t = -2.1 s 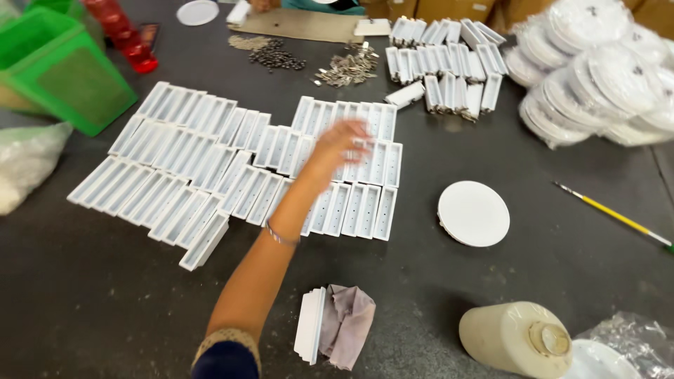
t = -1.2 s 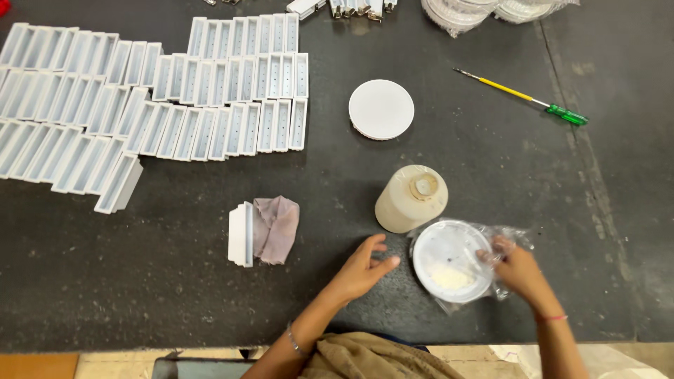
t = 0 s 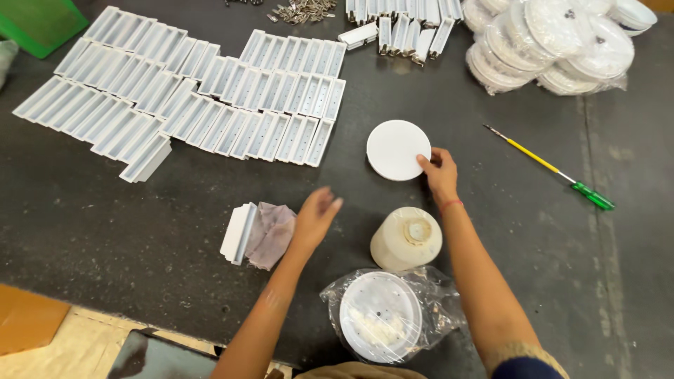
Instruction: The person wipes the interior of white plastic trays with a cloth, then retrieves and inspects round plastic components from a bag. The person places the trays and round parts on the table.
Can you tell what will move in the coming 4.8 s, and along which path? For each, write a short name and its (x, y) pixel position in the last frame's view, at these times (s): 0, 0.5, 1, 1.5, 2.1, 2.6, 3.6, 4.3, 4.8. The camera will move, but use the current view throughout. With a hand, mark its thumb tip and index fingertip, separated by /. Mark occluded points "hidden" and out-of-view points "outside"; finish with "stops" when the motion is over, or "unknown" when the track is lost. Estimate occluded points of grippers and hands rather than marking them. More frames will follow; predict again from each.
white round light with flat cover: (399, 149) (392, 142) outside outside (211, 1) (210, 11) stops
open white round ribbed housing: (380, 316) (380, 316) (380, 316) (380, 316) (380, 316) (380, 316) (380, 316) (382, 323) (433, 312)
clear plastic bag: (395, 312) (395, 312) (395, 312) (395, 312) (395, 312) (395, 312) (395, 312) (392, 318) (366, 330)
left hand: (339, 201)/(328, 186) (372, 124)/(368, 124) outside/(261, 2) outside outside/(196, 3) (306, 79)/(298, 44) outside (342, 303)/(325, 287) (309, 300)/(318, 300)
right hand: (415, 151)/(425, 145) (438, 153)/(430, 155) (436, 159)/(429, 167) (439, 163)/(434, 169) (447, 170)/(442, 178) (442, 168)/(437, 171) unknown

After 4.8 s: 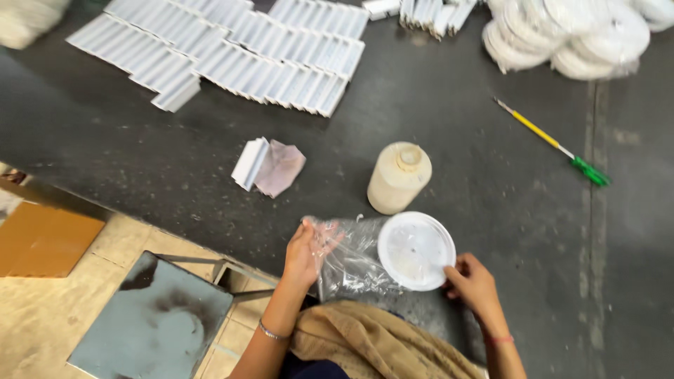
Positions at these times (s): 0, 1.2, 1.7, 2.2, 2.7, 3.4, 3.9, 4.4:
open white round ribbed housing: (416, 251) (381, 259) (393, 261) (477, 264) (451, 248) stops
clear plastic bag: (353, 256) (283, 210) (276, 220) (274, 207) (254, 190) outside outside outside
off-white plastic bottle: (399, 178) (399, 178) (399, 178) (399, 178) (416, 180) hidden hidden hidden
left hand: (306, 223)/(314, 225) (276, 227)/(276, 206) (258, 226)/(265, 224) (278, 219)/(266, 216) (259, 183)/(251, 182) outside outside outside
right hand: (447, 267)/(450, 267) (418, 266)/(419, 253) (433, 293)/(436, 289) (457, 271)/(466, 266) (354, 181)/(385, 171) unknown

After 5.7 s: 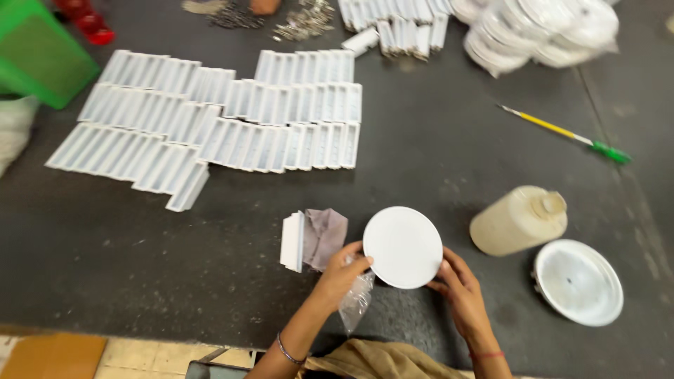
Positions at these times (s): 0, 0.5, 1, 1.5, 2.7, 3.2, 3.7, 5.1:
white round light with flat cover: (402, 247) (383, 252) (391, 260) (410, 252) (395, 276) (379, 277) (383, 272) (394, 264)
clear plastic bag: (356, 300) (335, 307) (336, 309) (358, 299) (354, 307) (339, 305) stops
left hand: (370, 259)/(372, 246) (354, 266)/(356, 253) (360, 272)/(361, 252) (374, 255)/(371, 234) (375, 264)/(378, 247) (349, 259)/(350, 241) (351, 257)/(352, 239) (362, 258)/(367, 243)
right hand: (445, 263)/(438, 248) (424, 267)/(421, 251) (427, 282)/(430, 260) (443, 280)/(456, 260) (429, 301)/(444, 280) (430, 300)/(421, 275) (414, 308)/(426, 270) (424, 292)/(414, 272)

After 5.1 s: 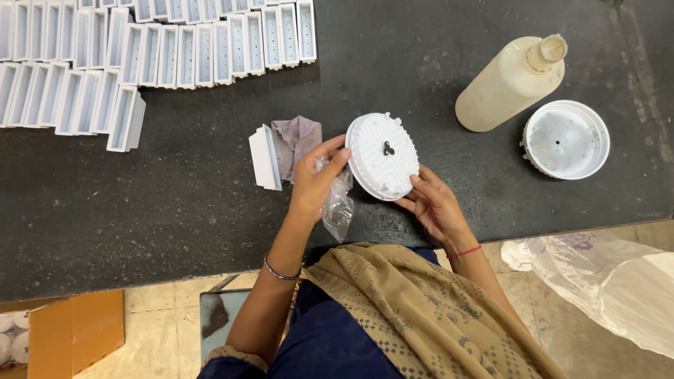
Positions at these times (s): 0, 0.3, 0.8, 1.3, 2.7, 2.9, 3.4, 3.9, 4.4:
white round light with flat cover: (382, 156) (376, 158) (378, 156) (377, 160) (381, 155) (383, 157) (389, 163) (353, 180) (342, 164)
open white round ribbed housing: (566, 140) (566, 140) (566, 140) (566, 140) (566, 140) (566, 140) (566, 140) (566, 140) (582, 141)
clear plastic bag: (336, 205) (330, 205) (325, 208) (323, 212) (328, 213) (328, 215) (335, 213) (312, 227) (323, 230)
left hand: (347, 153)/(350, 138) (337, 152)/(341, 142) (338, 164)/(345, 164) (338, 168)/(346, 164) (347, 173)/(340, 146) (348, 175)/(343, 147) (344, 171)/(343, 152) (332, 174)/(339, 170) (327, 177)/(307, 168)
right hand: (415, 176)/(403, 160) (413, 174)/(403, 167) (408, 178)/(413, 156) (406, 185)/(411, 159) (413, 181)/(414, 167) (414, 181)/(416, 167) (424, 184)/(433, 162) (437, 203)/(440, 182) (557, 182)/(562, 172)

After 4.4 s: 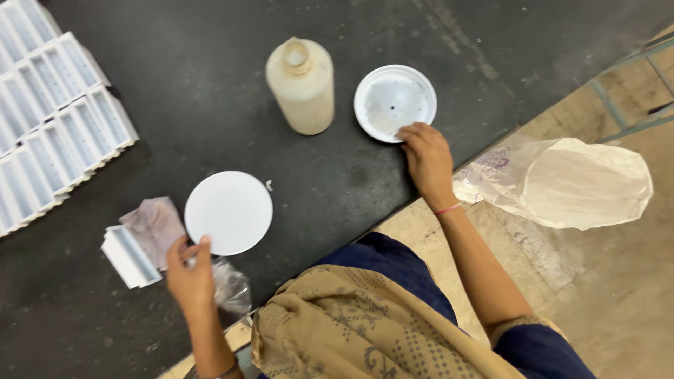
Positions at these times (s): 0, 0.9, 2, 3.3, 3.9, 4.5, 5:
white round light with flat cover: (229, 213) (256, 199) stops
open white round ribbed housing: (395, 103) (390, 132) (386, 134) (376, 145) (379, 149) (379, 159) (381, 158)
clear plastic bag: (231, 287) (367, 209) (379, 202) (349, 224) (355, 223) (358, 227) (362, 228)
left hand: (207, 238)/(188, 237) (349, 163)/(337, 150) (369, 152)/(361, 138) (333, 191)/(339, 178) (336, 182)/(334, 168) (331, 186)/(329, 175) (334, 187)/(335, 177)
right hand: (404, 144)/(400, 135) (433, 132)/(418, 127) (413, 134)/(392, 138) (425, 122)/(401, 121) (426, 139)/(406, 136) (424, 147)/(410, 146) (423, 144)/(411, 143)

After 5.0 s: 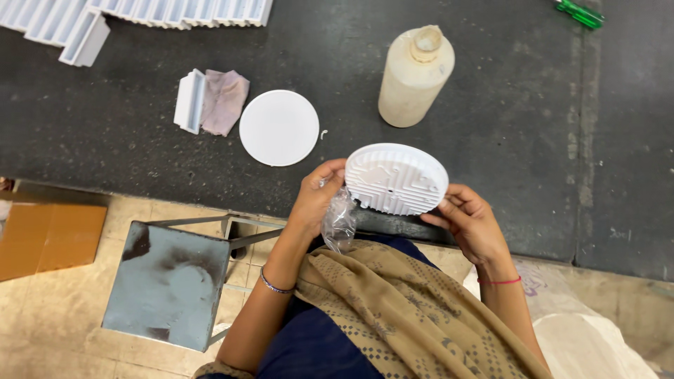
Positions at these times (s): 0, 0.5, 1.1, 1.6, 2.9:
open white round ribbed housing: (396, 179) (399, 190) (477, 171) stops
clear plastic bag: (338, 220) (344, 222) (354, 213) (382, 208) (366, 160)
left hand: (344, 171)/(353, 165) (345, 168)/(355, 158) (355, 190)/(356, 169) (342, 191)/(342, 166) (387, 197)/(383, 199)
right hand: (442, 199)/(434, 191) (446, 207)/(440, 201) (417, 223)/(427, 194) (458, 190)/(464, 182) (411, 210)/(409, 197)

